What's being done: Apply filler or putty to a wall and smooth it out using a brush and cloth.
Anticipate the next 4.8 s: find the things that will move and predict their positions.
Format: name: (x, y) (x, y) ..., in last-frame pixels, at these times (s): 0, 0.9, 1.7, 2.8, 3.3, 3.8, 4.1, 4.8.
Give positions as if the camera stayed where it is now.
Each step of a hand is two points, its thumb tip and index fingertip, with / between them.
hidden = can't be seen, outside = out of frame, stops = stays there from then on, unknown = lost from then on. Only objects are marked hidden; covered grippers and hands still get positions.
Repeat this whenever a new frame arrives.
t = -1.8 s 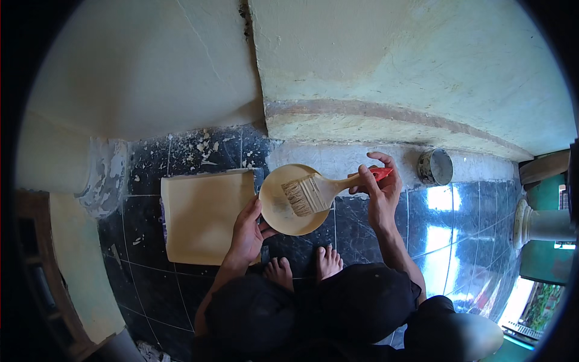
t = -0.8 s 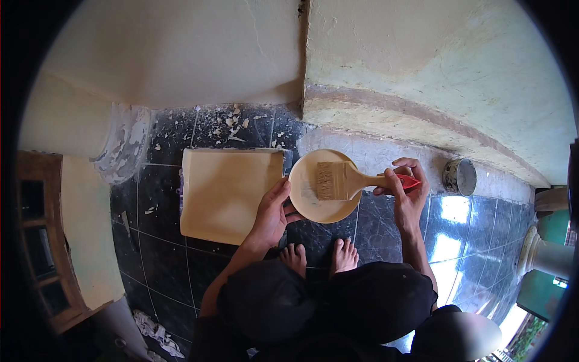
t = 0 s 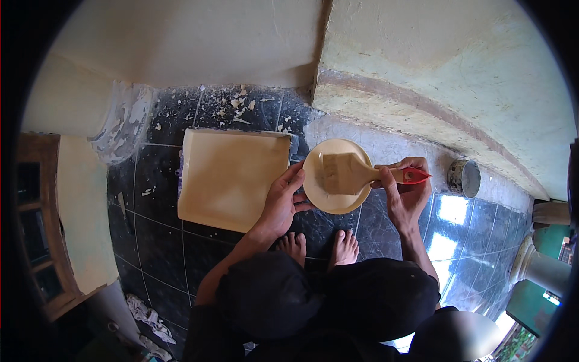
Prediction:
round shallow dish of filler: (337, 176) (335, 176) (331, 167) (331, 162) (333, 161) (327, 160) stops
paintbrush with red-tipped handle: (371, 175) (362, 193) (357, 73) (341, 75) (339, 71) (371, 79) (354, 80) (333, 75)
right hand: (386, 166)/(399, 162) (366, 212)/(374, 205) (360, 78)/(365, 66) (341, 72)/(335, 67) (351, 76)/(345, 72) (370, 76)/(369, 72) (362, 89)/(358, 85) (348, 85)/(336, 80)

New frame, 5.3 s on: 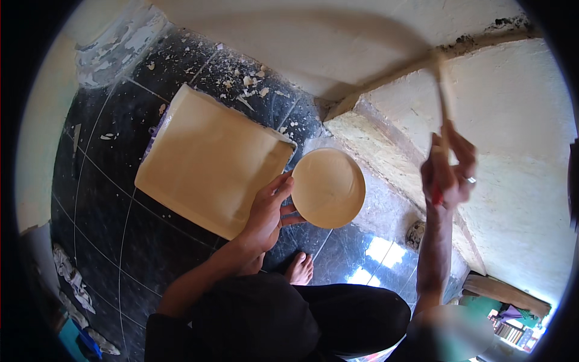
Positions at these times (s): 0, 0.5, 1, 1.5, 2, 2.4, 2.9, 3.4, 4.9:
round shallow dish of filler: (328, 187) (324, 191) (327, 195) (322, 193) (323, 192) (327, 193) (328, 194) (326, 195) (316, 218)
paintbrush with red-tipped handle: (445, 122) (431, 121) (409, 144) (427, 167) (402, 136) (393, 115) (436, 165) (430, 165) (332, 230)
left hand: (291, 180)/(297, 174) (286, 181)/(293, 177) (287, 184)/(297, 181) (281, 183)/(291, 179) (280, 182)/(291, 178) (286, 182)/(296, 178) (287, 182)/(297, 180) (285, 184)/(292, 178) (302, 221)/(300, 205)
right hand: (423, 137)/(432, 144) (423, 135)/(427, 129) (406, 158)/(405, 153) (422, 180)/(422, 180) (408, 150)/(408, 147) (399, 131)/(400, 127) (440, 169)/(438, 168) (431, 175)/(431, 172) (360, 251)/(356, 246)

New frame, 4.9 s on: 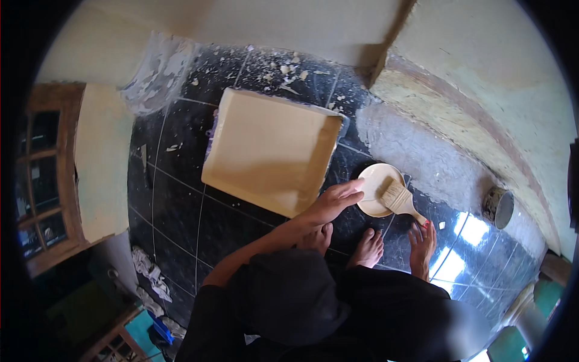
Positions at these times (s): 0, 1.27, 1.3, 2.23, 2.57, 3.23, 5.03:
grey-beige cloth rag: (150, 273) (150, 273) (146, 273) (165, 283) (186, 310) (393, 326) (477, 285)
left hand: (362, 193)/(362, 178) (169, 267)/(164, 267) (168, 268)/(162, 267) (182, 288)/(186, 286) (244, 281)/(243, 272) (331, 217)/(332, 209) (480, 195)/(481, 181)
right hand: (432, 225)/(429, 220) (349, 162)/(345, 157) (352, 164)/(349, 160) (416, 248)/(424, 244) (379, 307)/(386, 304) (417, 313)/(420, 309) (478, 307)/(474, 303)

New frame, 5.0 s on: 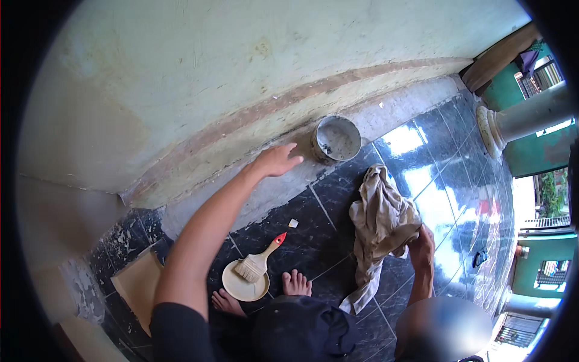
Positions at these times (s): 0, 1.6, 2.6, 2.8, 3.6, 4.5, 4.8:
grey-beige cloth rag: (380, 226) (320, 213) (319, 184) (315, 182) (318, 181) (270, 197) (249, 198)
left hand: (299, 162)/(294, 148) (320, 188)/(316, 179) (230, 250)/(233, 238) (224, 258)/(228, 248) (240, 256)/(245, 249) (239, 273)/(246, 268) (248, 277)/(255, 273)
right hand: (422, 226)/(412, 228) (356, 130)/(355, 103) (314, 101)/(308, 86) (332, 97)/(328, 79) (272, 123)/(262, 105) (244, 139)/(239, 113) (189, 172)/(176, 152)

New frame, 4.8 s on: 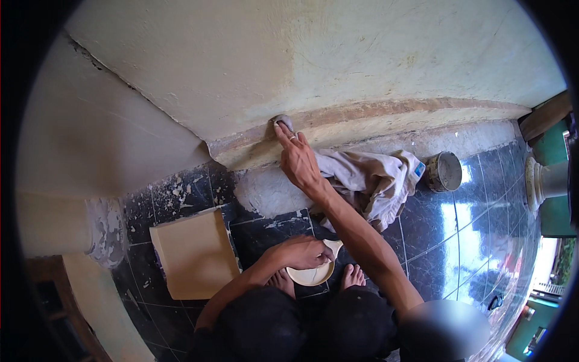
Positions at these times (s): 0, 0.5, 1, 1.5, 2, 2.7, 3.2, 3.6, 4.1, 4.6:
grey-beige cloth rag: (373, 181) (352, 180) (321, 176) (314, 175) (310, 179) (313, 187) (314, 181) (323, 181) (318, 175) (309, 174)
left hand: (324, 259)/(328, 257) (313, 263)/(321, 262) (313, 264)/(319, 262) (313, 263)/(319, 261) (311, 259)/(318, 259) (189, 214)/(192, 212) (186, 214)/(185, 216) (186, 216)/(187, 215) stops
right hand: (296, 143)/(288, 120) (298, 147)/(295, 120) (253, 163)/(238, 139) (223, 178)/(200, 163) (263, 192)/(262, 168) (346, 151)/(337, 154) (324, 129)/(333, 122) (291, 138)/(289, 124) (263, 153)/(257, 139) (257, 156)/(244, 139)

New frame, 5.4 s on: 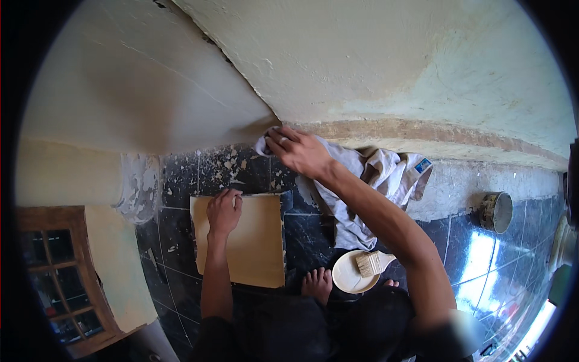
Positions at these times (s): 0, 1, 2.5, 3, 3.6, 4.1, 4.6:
round shallow dish of filler: (356, 271) (356, 271) (356, 271) (372, 244) (370, 237) (367, 216) (359, 214)
paintbrush with red-tipped handle: (381, 262) (381, 262) (391, 258) (380, 256) (367, 266) (387, 229) (392, 220)
grey-beige cloth rag: (375, 186) (372, 202) (460, 289) stops
left hand: (237, 196)/(237, 193) (333, 221)/(327, 196) (338, 259)/(337, 251) (349, 241)/(349, 229) (347, 237)/(350, 224) (340, 219)/(342, 202) (332, 219)/(334, 200)
right hand: (288, 153)/(275, 136) (373, 204)/(368, 172) (400, 250)/(403, 244) (380, 266)/(378, 260) (379, 279)/(371, 273) (397, 228)/(402, 222) (412, 202)/(426, 195)

